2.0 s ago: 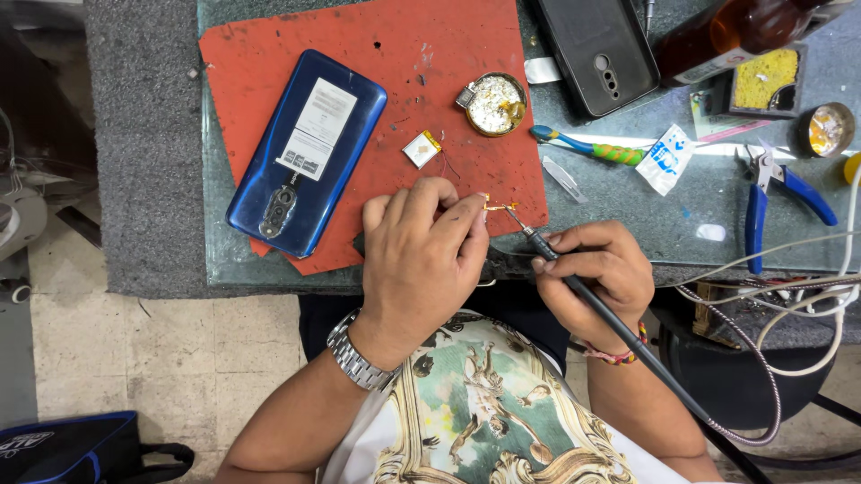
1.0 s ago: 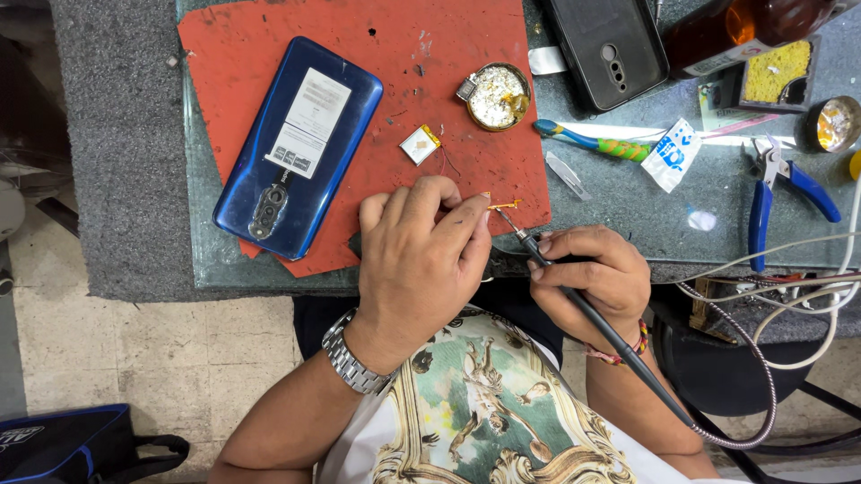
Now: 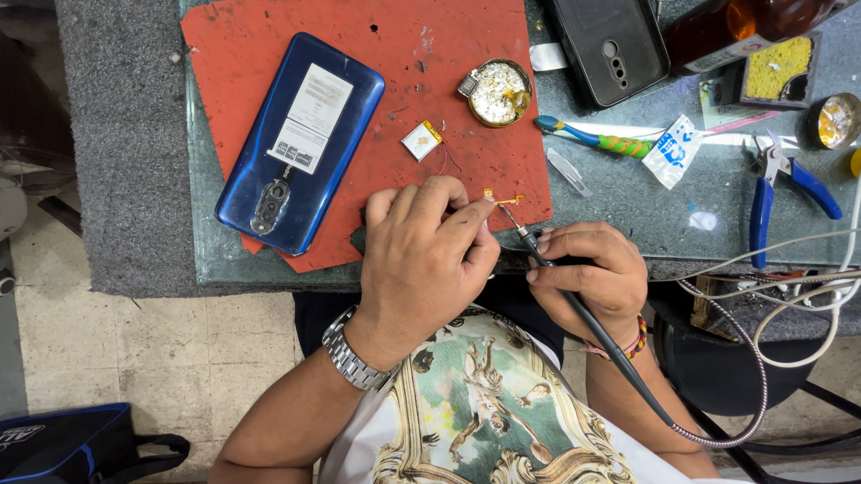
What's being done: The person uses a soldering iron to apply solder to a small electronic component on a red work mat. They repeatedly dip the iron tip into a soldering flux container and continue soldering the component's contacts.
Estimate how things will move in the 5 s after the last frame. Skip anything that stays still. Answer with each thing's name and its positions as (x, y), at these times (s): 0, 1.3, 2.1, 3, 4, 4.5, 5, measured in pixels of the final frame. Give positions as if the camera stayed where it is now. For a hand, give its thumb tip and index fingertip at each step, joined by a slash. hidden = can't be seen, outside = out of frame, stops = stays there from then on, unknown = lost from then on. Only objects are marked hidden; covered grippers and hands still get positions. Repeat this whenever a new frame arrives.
black soldering iron: (589, 319) (577, 312) (584, 326) (583, 236) (588, 224) (584, 225) (591, 238)
small orange flex cable: (504, 202) (486, 187) (484, 200) (429, 208) (452, 200) (449, 205) (460, 221)
left hand: (483, 226)/(489, 201) (464, 213)/(470, 185) (461, 224)/(468, 196) (407, 235)/(413, 210) (429, 224)/(435, 199) (427, 230)/(434, 202) (437, 246)/(444, 222)
right hand: (524, 271)/(539, 273) (510, 261)/(523, 265) (513, 268)/(529, 273) (492, 146)/(509, 139) (500, 130)/(519, 128) (493, 134)/(513, 130) (500, 153)/(519, 151)

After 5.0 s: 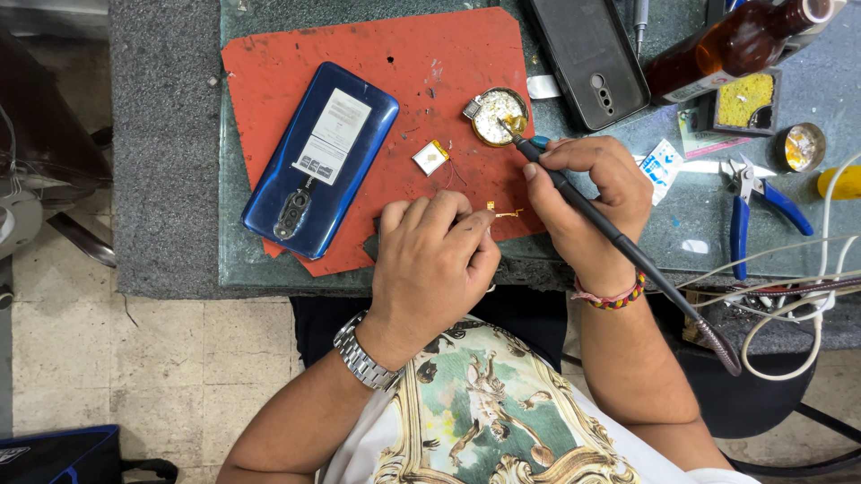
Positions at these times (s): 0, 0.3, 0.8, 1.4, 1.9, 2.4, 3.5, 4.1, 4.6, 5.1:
black soldering iron: (605, 227) (614, 228) (633, 290) (603, 277) (602, 276) (603, 273) (620, 284) (616, 285) (627, 290) (624, 291)
small orange flex cable: (504, 214) (507, 214) (508, 199) (503, 183) (500, 179) (503, 178) (508, 185) (505, 184) (513, 190) (512, 187)
left hand: (486, 234)/(491, 215) (489, 234)/(492, 217) (492, 214)/(496, 194) (487, 194)/(491, 177) (484, 191)/(487, 174) (486, 189)/(492, 172) (495, 198)/(501, 179) (493, 199)/(499, 178) (501, 206)/(508, 185) (502, 203)/(509, 182)
right hand: (535, 164)/(551, 162) (542, 169)/(558, 167) (560, 246)/(575, 243) (532, 242)/(542, 234) (531, 240)/(540, 234) (533, 238)/(540, 230) (548, 232)/(561, 235) (542, 235)/(554, 234) (555, 242)/(567, 241) (552, 234)/(564, 235)

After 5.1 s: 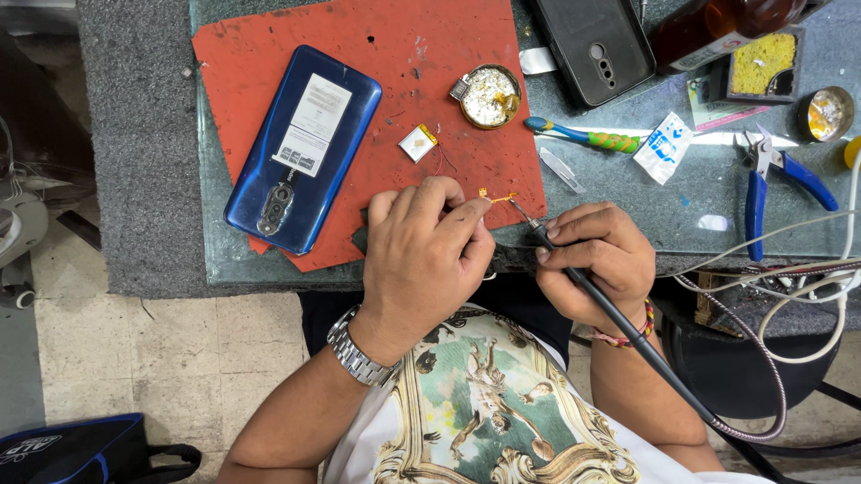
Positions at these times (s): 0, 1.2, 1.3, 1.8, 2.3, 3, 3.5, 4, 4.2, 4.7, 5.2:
black soldering iron: (615, 315) (648, 333) (654, 318) (633, 272) (631, 313) (646, 300) (640, 295) (645, 273) (644, 264) (644, 212) (610, 210)
left hand: (481, 223)/(487, 200) (508, 229)/(517, 203) (509, 218)/(516, 191) (484, 188)/(487, 165) (471, 240)/(477, 217) (340, 399)/(331, 399) unknown
right hand: (537, 252)/(550, 254) (567, 268)/(582, 274) (570, 255)/(591, 257) (568, 220)/(584, 221) (552, 261)/(568, 256) (566, 248)/(583, 247) (563, 242)/(578, 240) (568, 229)/(585, 225) (572, 219)/(587, 212) (551, 156)/(567, 141) (528, 158)/(541, 146)

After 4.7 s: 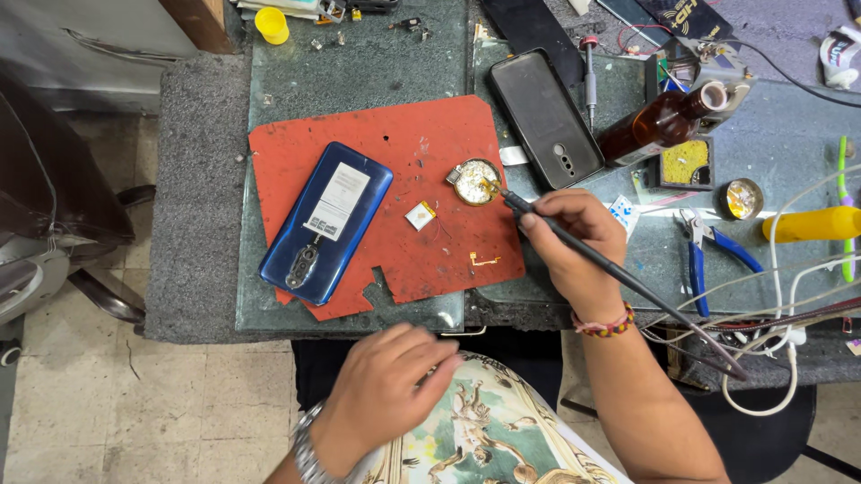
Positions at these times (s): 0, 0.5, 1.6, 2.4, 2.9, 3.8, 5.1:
black soldering iron: (603, 263) (576, 262) (544, 264) (550, 267) (554, 270) (605, 311) (606, 350)
left hand: (454, 364)/(448, 352) (477, 298)/(477, 271) (479, 303)/(480, 277) (481, 312)/(483, 286) (482, 313)/(486, 287) (484, 316)/(488, 290) (475, 297)/(476, 268)
right hand: (530, 221)/(541, 210) (512, 222)/(522, 213) (505, 230)/(509, 219) (508, 237)/(515, 224) (507, 237)/(512, 224) (545, 255)/(548, 249) (526, 303)/(536, 302)

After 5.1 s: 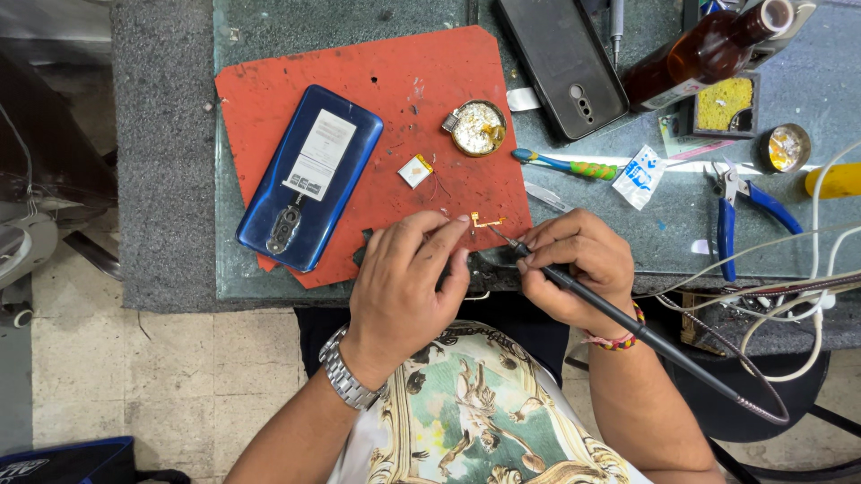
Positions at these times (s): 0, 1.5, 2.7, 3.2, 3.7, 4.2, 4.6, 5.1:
black soldering iron: (616, 316) (611, 315) (593, 329) (592, 332) (593, 331) (590, 332) (592, 332) (597, 334)
left hand: (462, 254)/(463, 219) (467, 256)/(472, 220) (465, 267)/(467, 239) stops
right hand: (523, 262)/(535, 261) (520, 262)/(532, 258) (510, 284)/(518, 282) (508, 287)/(517, 285) (510, 284)/(519, 282) stops

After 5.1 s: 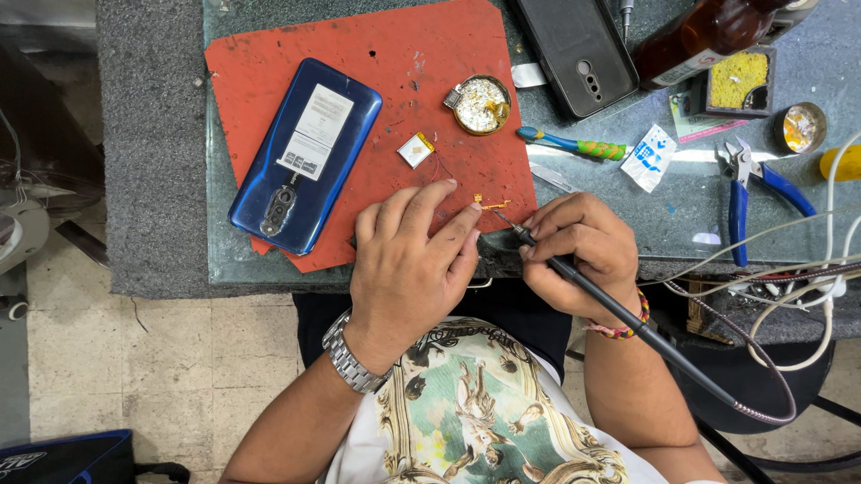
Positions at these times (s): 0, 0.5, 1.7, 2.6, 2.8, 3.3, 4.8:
black soldering iron: (613, 308) (613, 308) (644, 296) (622, 305) stops
left hand: (473, 239)/(476, 209) (473, 236)/(473, 206) (503, 258)/(505, 199) (503, 254)/(498, 195) (504, 252)/(499, 195) (502, 250)/(501, 194) (499, 242)/(491, 197)
right hand: (523, 253)/(535, 254) (523, 252)/(536, 253) (556, 223)/(573, 228) (533, 249)/(546, 247) (532, 245)/(545, 246) (537, 242)/(551, 243) (540, 238)/(555, 241)

